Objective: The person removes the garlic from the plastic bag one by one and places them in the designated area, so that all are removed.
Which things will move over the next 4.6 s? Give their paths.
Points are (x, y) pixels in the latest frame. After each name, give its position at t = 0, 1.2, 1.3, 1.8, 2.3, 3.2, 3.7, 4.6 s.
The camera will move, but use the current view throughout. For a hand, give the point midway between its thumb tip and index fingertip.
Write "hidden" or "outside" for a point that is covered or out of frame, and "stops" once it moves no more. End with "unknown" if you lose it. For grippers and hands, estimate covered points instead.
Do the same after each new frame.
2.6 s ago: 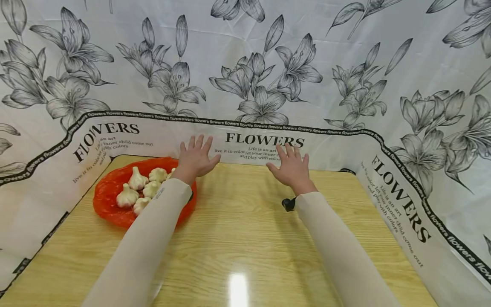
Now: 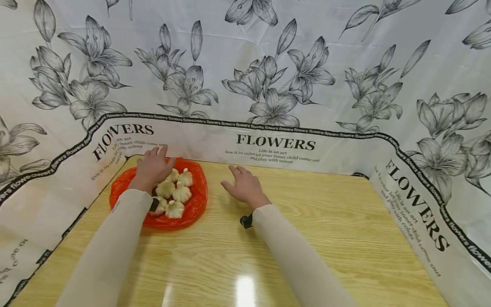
red plastic bag of garlic: (160, 194) (160, 194) (160, 194) (160, 193) (161, 193) (168, 194) (178, 193) (202, 193)
white garlic bulb: (175, 210) (175, 210) (175, 210) (175, 209) (175, 210) (185, 211) (195, 210) (219, 209)
white garlic bulb: (182, 194) (182, 194) (182, 194) (182, 194) (182, 194) (191, 195) (200, 194) (222, 194)
left hand: (179, 152) (152, 159) (150, 160) (141, 167) (137, 171) (145, 178) (155, 176) (178, 174)
right hand: (233, 174) (215, 184) (214, 185) (211, 186) (210, 191) (218, 193) (228, 192) (249, 189)

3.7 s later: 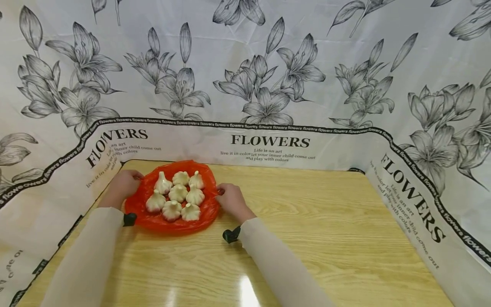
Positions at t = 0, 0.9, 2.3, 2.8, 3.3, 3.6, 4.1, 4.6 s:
red plastic bag of garlic: (173, 196) (197, 195) (233, 194) (244, 194) stops
white garlic bulb: (191, 212) (214, 210) (251, 210) (262, 208) stops
white garlic bulb: (195, 196) (217, 195) (251, 195) (261, 194) stops
left hand: (150, 180) (173, 176) (206, 177) (215, 176) (214, 176) (217, 177) (222, 179) (223, 183)
right hand: (223, 193) (245, 190) (282, 188) (294, 189) (296, 192) (295, 190) (288, 189) (276, 195)

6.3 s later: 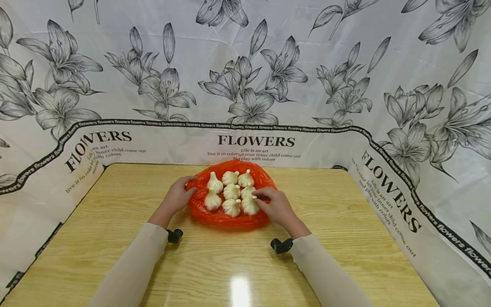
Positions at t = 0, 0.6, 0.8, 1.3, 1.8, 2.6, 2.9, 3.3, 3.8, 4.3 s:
white garlic bulb: (250, 206) (260, 194) (265, 189) (283, 178) (299, 173) (323, 171) (329, 174) (335, 180) (338, 188) (339, 192)
right hand: (261, 197) (271, 184) (277, 180) (296, 168) (312, 162) (336, 160) (343, 164) (349, 170) (351, 177) (353, 181)

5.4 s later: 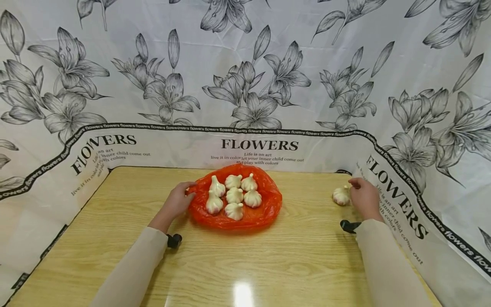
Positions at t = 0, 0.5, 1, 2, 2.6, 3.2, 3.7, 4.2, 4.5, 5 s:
right hand: (357, 183) (348, 176) (332, 173) (289, 178) (272, 182) (258, 186) (257, 190) (257, 190) (258, 189) (260, 185)

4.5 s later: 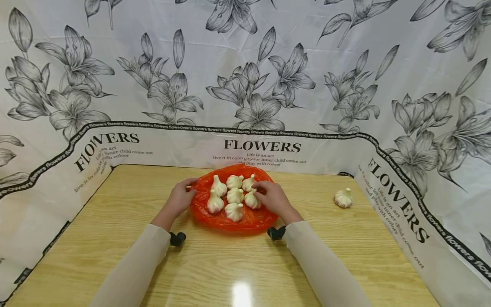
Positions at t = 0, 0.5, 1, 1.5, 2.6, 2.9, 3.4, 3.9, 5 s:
white garlic bulb: (252, 200) (254, 195) (262, 189) (278, 184) (310, 186) (316, 187) (321, 193) (325, 196) (326, 197)
right hand: (260, 190) (262, 186) (272, 179) (289, 173) (320, 176) (327, 178) (332, 182) (335, 186) (333, 186)

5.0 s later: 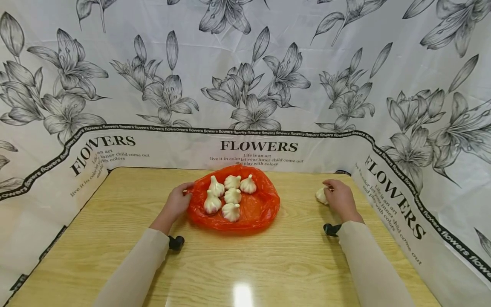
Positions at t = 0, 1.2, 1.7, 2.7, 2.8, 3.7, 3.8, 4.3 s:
right hand: (330, 185) (311, 177) (297, 179) (267, 189) (265, 190) (249, 198) (247, 200) (240, 205)

